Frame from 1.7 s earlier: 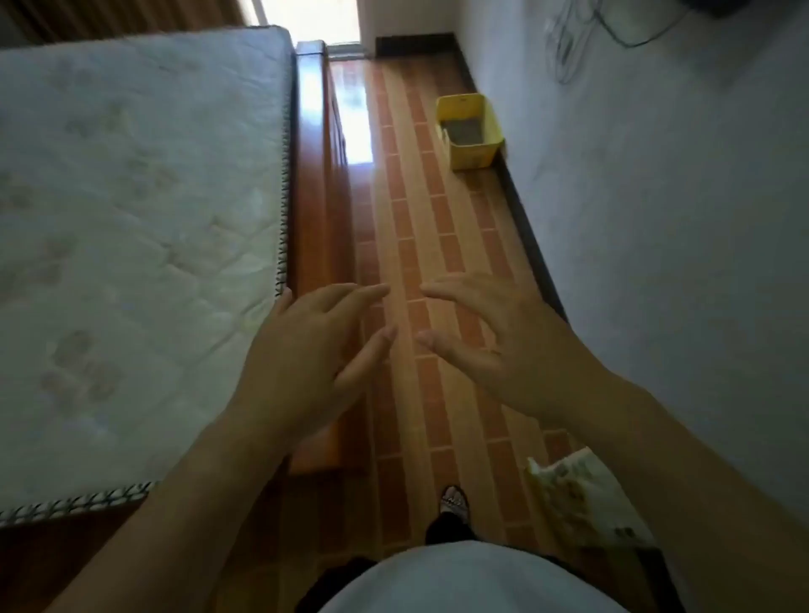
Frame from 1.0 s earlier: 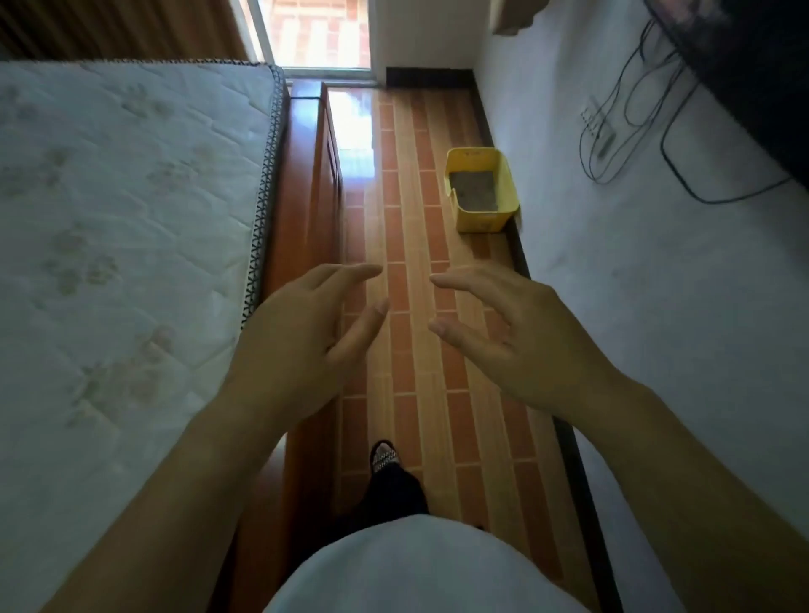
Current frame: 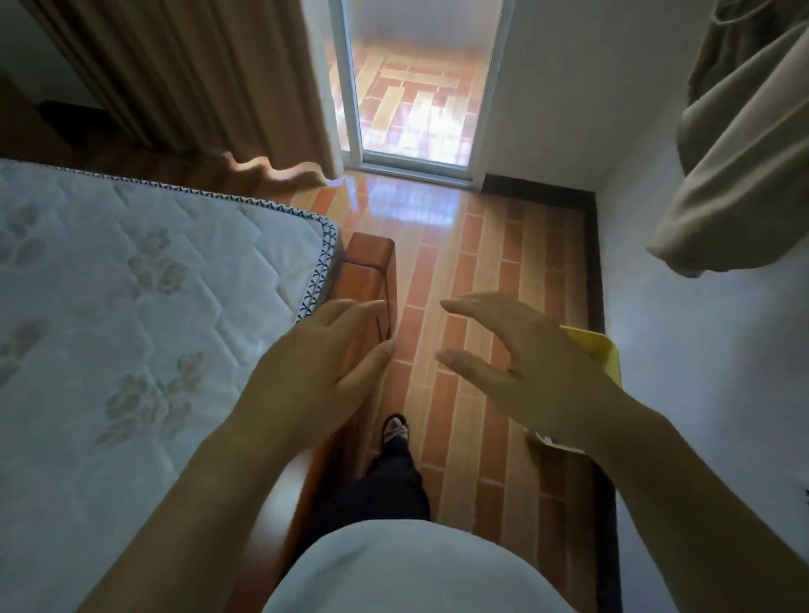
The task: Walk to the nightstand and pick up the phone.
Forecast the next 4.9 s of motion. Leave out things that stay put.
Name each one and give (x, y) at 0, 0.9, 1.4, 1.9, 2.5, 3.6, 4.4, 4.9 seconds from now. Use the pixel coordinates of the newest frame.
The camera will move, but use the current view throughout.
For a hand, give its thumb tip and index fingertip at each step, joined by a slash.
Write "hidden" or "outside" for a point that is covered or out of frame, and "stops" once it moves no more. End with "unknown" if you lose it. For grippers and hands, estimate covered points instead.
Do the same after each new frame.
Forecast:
left hand: (395, 344)/(391, 299) outside outside outside outside outside outside outside
right hand: (443, 355)/(433, 302) outside outside outside outside outside outside outside

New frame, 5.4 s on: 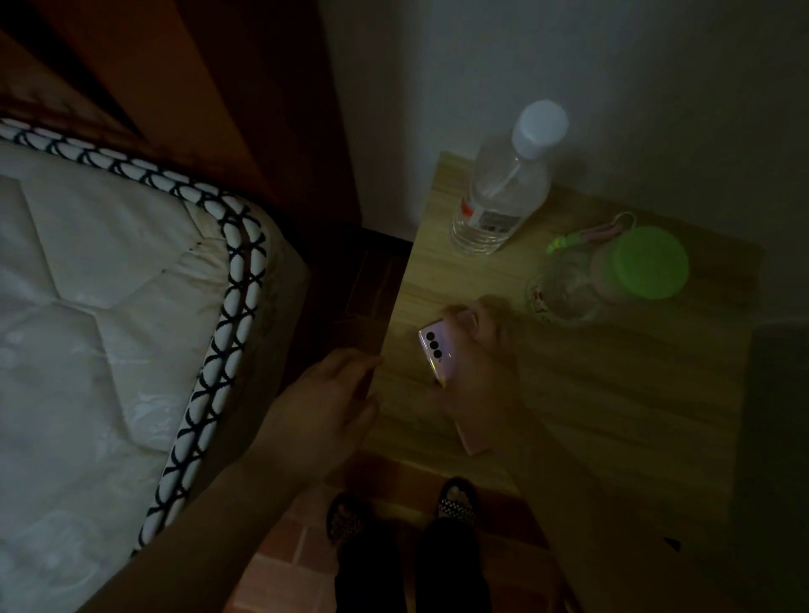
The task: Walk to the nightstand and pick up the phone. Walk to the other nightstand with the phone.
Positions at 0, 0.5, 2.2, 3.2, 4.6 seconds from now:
pink smartphone: (465, 382) (513, 514) hidden hidden hidden
left hand: (380, 393)/(386, 348) (311, 583)/(293, 431) unknown
right hand: (421, 391)/(445, 307) (445, 547)/(455, 366) unknown

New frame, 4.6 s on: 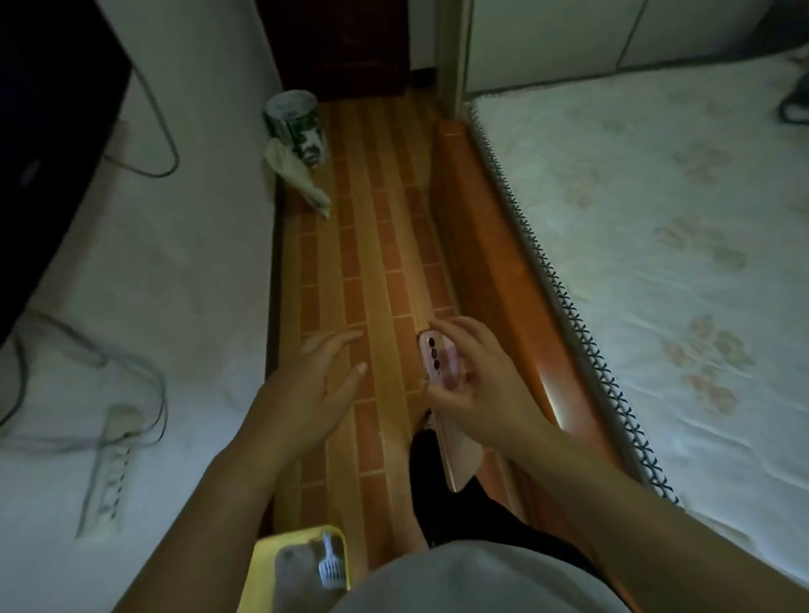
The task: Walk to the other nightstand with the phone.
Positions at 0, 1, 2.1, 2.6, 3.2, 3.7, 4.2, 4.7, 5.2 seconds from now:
pink smartphone: (450, 408) (377, 14) outside outside outside outside outside outside outside
left hand: (367, 362)/(367, 325) outside outside outside outside outside outside outside outside
right hand: (421, 383)/(427, 317) outside outside outside outside outside outside outside outside

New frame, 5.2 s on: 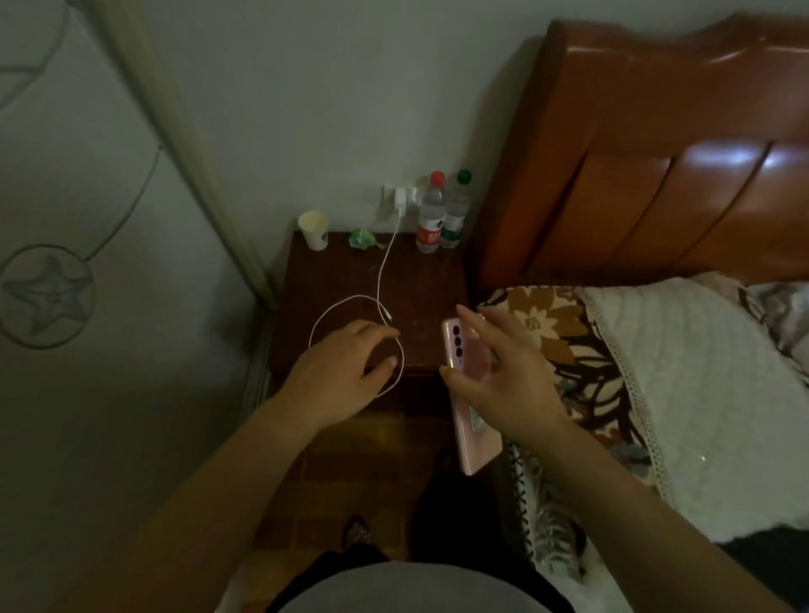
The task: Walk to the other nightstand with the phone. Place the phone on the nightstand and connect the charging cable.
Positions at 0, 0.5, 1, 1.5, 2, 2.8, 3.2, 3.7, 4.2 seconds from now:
pink smartphone: (471, 396) (470, 316) (448, 328) (445, 324) (440, 317) (440, 313) (439, 313) (433, 310) (435, 307)
left hand: (397, 356)/(402, 324) (408, 295)/(408, 273) (406, 311)/(410, 296) (408, 320)/(413, 309) (408, 319)/(418, 307) (397, 317)/(398, 313) (404, 313)/(404, 307) (396, 309)/(398, 304) (403, 304)/(404, 300)
right hand: (443, 368)/(461, 300) (443, 299)/(451, 255) (430, 316)/(441, 290) (433, 319)/(435, 292) (435, 331)/(434, 294) (426, 334)/(423, 301) (434, 334)/(418, 303) (425, 329)/(422, 301) (427, 324)/(424, 292)

